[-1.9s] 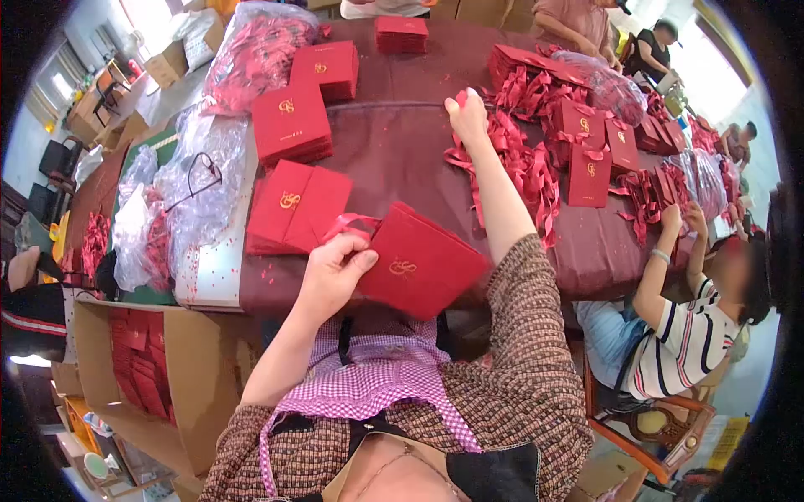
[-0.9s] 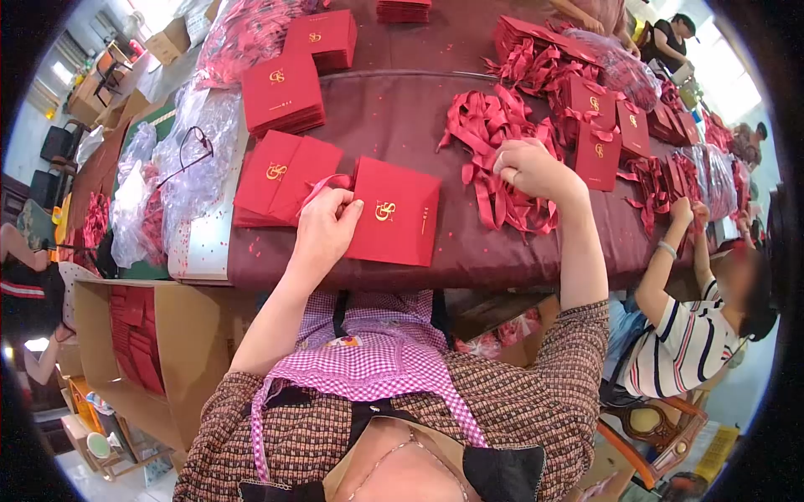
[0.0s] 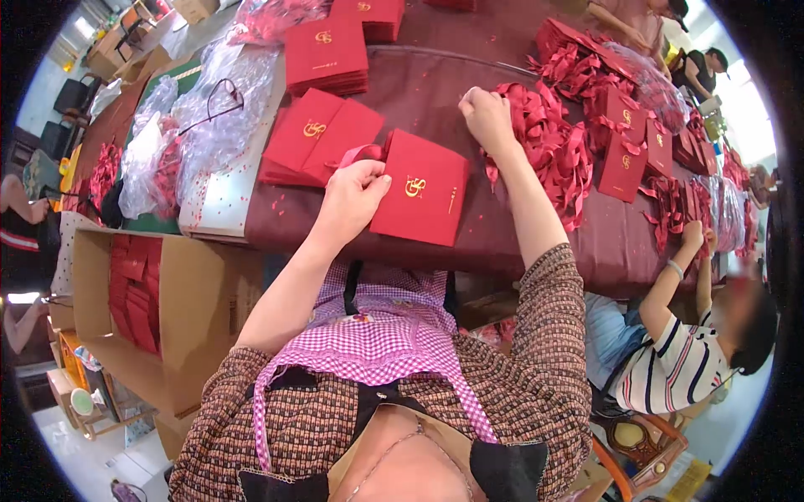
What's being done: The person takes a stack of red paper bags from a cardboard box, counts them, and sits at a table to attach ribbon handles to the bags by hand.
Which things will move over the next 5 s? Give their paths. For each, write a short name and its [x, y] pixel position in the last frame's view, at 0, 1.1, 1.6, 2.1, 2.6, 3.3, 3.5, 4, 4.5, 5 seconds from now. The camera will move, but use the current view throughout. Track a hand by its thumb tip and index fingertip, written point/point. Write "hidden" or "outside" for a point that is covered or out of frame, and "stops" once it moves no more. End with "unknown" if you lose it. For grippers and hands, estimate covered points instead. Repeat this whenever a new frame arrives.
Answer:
red paper bag with gold logo: [421, 188] [406, 201] [403, 203] [403, 208] [420, 220] [429, 247] [432, 249] [418, 245] [428, 219] [417, 203]
red ribbon handle: hidden [474, 167] [480, 189] [484, 193] [491, 186] [513, 205] [514, 212] [511, 211] [456, 193] [438, 190]
left hand: [387, 180]/[385, 174] [389, 191]/[392, 164] [391, 194]/[396, 167] [386, 195]/[397, 167] [398, 180]/[407, 164] [398, 188]/[402, 192] [400, 196]/[405, 197] [390, 193]/[395, 197] [363, 175]/[362, 169] [378, 188]/[368, 187]
right hand: [462, 103]/[466, 101] [418, 175]/[424, 169] [414, 177]/[422, 175] [414, 183]/[420, 181] [424, 179]/[427, 181] [428, 202]/[427, 192] [429, 203]/[431, 196] [422, 210]/[422, 203] [454, 166]/[453, 162] [474, 167]/[478, 157]

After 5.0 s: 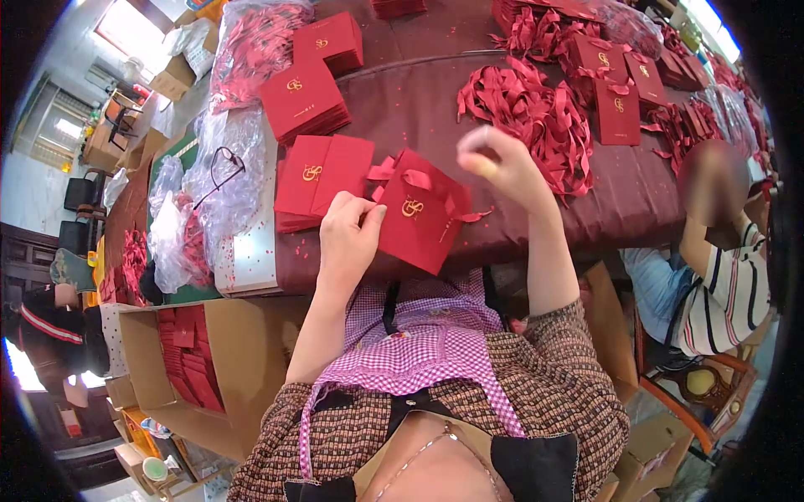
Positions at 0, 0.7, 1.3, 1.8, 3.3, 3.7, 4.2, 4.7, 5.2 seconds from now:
red paper bag with gold logo: [421, 213] [425, 203] [424, 180] [432, 178] [442, 176] [447, 210] [452, 280] [439, 212] [412, 206]
red ribbon handle: [437, 195] [453, 176] [420, 164] [428, 162] [438, 159] [449, 169] [442, 257] [441, 167] [404, 161]
left hand: [380, 210]/[371, 211] [386, 196]/[375, 202] [389, 199]/[384, 194] [396, 208]/[393, 191] [410, 208]/[414, 194] [413, 222]/[413, 216] [419, 245]/[418, 243] [363, 192]/[367, 176] [381, 202]/[385, 187]
right hand: [462, 163]/[464, 151] [532, 201]/[516, 183] [429, 212]/[432, 206] [425, 202]/[429, 198] [429, 209]/[437, 205] [446, 215]/[444, 182] [444, 251]/[446, 246] [452, 165]/[459, 165] [449, 242]/[441, 182]

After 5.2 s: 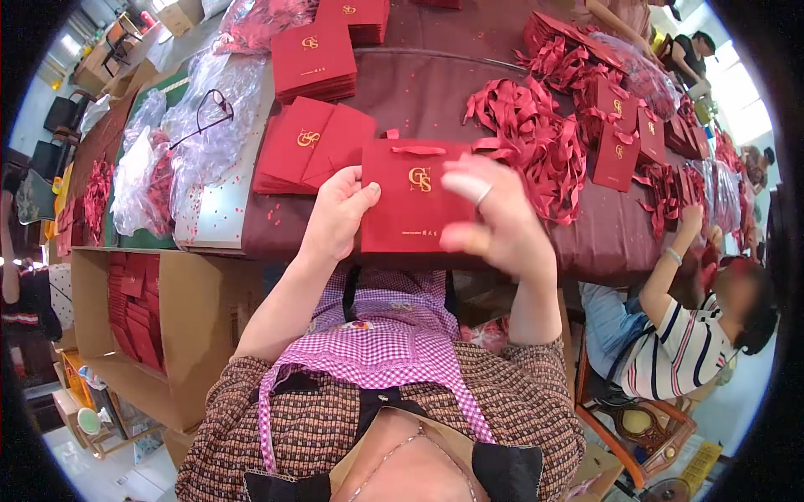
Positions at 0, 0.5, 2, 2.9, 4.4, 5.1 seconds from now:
red paper bag with gold logo: [412, 197] [470, 41] [447, 81] [453, 85] stops
red paper bag with gold logo: [317, 144] [317, 144] [326, 146] [348, 148] [396, 206] [392, 217]
red ribbon handle: [418, 151] [430, 60] [460, 56] [467, 59] stops
red ribbon handle: hidden hidden hidden [494, 159] [440, 184] [483, 195]
left hand: [377, 185]/[384, 170] [358, 172]/[375, 167] [301, 131]/[279, 117] [321, 125]/[305, 127] [370, 183]/[373, 170] [379, 196]/[382, 175]
right hand: [444, 243]/[451, 181] [507, 75]/[505, 57] [461, 112]/[461, 92] [492, 147]/[492, 136] [431, 192]/[432, 181] [403, 188]/[412, 189]

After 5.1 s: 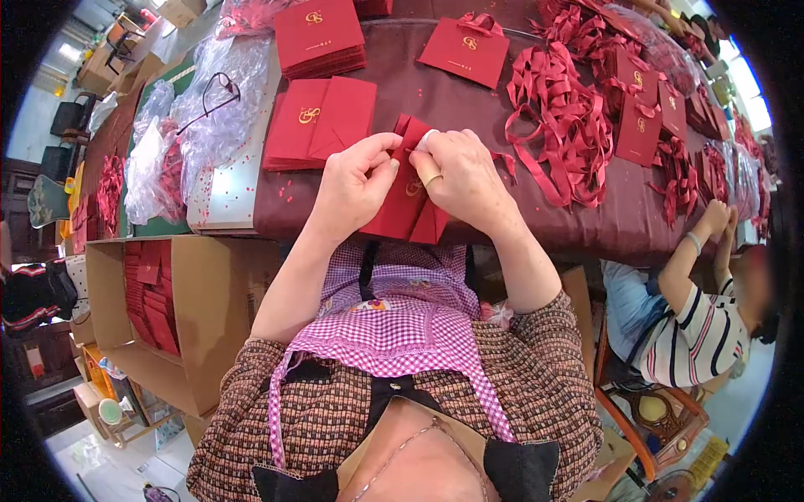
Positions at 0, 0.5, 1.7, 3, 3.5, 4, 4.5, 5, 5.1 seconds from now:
red paper bag with gold logo: [407, 188] [414, 197] [432, 207] [433, 198] [432, 186] [435, 161] [433, 148] [437, 141] [438, 142]
red ribbon handle: [502, 163] [433, 155] [461, 192] [455, 171] [444, 164] [472, 137] [452, 134] [439, 131] [439, 131]
left hand: [392, 166]/[394, 144] [401, 174]/[413, 154] [414, 171]/[426, 159] [401, 187]/[393, 174] [392, 167]/[381, 168] [392, 153]/[391, 160] [394, 168]/[398, 152] [402, 171]/[404, 156] [402, 173]/[404, 159]
right hand: [418, 157]/[427, 158] [431, 173]/[444, 172] [450, 162]/[453, 157] [445, 137]/[443, 130] [495, 186]/[490, 171] [550, 189]/[541, 168] [473, 191]/[471, 181] [433, 189]/[439, 183] [430, 185]/[438, 180]

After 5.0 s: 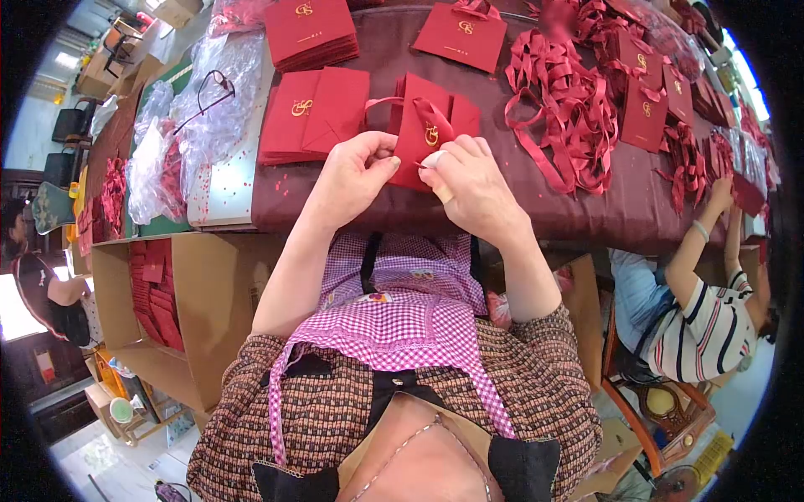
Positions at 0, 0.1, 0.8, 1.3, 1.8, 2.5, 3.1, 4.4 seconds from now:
red paper bag with gold logo: [431, 128] [432, 128] [436, 119] [441, 127] [441, 154] [384, 164] [414, 177] [429, 201]
red ribbon handle: [431, 117] [432, 117] [438, 115] [422, 122] [426, 150] [374, 165] [401, 174] [418, 197]
left hand: [395, 160]/[398, 144] [395, 162]/[397, 148] [400, 167]/[406, 150] [403, 181]/[410, 166] [395, 208]/[406, 194] [332, 189]/[332, 187] [350, 189]/[351, 187] [368, 206]/[371, 208]
right hand: [427, 177]/[433, 171] [424, 173]/[432, 168] [425, 169]/[434, 170] [421, 189]/[432, 180] [420, 211]/[429, 211] [449, 268]/[460, 268] [455, 268]/[458, 267] [454, 293]/[455, 289]

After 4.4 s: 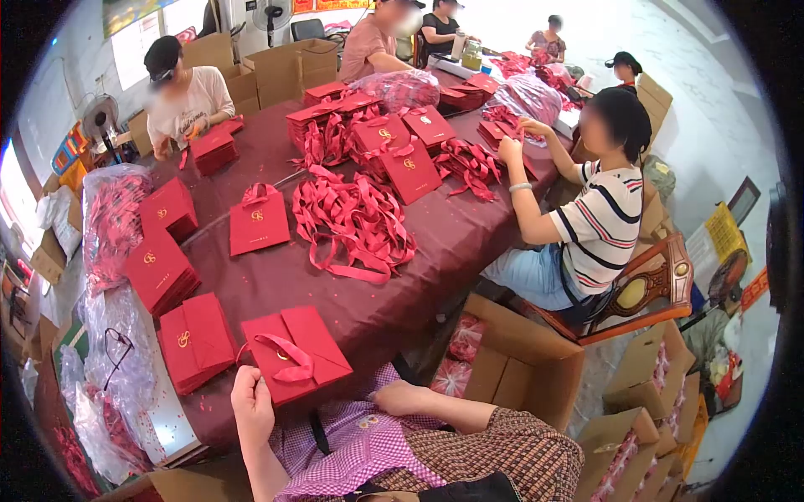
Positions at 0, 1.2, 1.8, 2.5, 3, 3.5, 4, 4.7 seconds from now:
red paper bag with gold logo: [295, 354] [301, 334] [317, 397] [271, 349] [270, 336] [273, 339] [277, 334] [285, 336]
red ribbon handle: [286, 356] [270, 333] [264, 389] [243, 322] [248, 319] [260, 406] [276, 389] [272, 390]
left hand: [261, 381]/[263, 381] [278, 373]/[280, 366] [236, 376]/[241, 379] [245, 354]/[246, 337] [239, 347]/[230, 332] [239, 346]/[246, 354] [255, 349]/[255, 338] [256, 346]/[249, 335]
right hand: [382, 405]/[382, 402] [312, 376]/[295, 367] [301, 395]/[302, 391] [260, 319]/[247, 295] [311, 351]/[289, 327] [332, 276]/[329, 266] [323, 271]/[320, 268] [297, 320]/[291, 307]

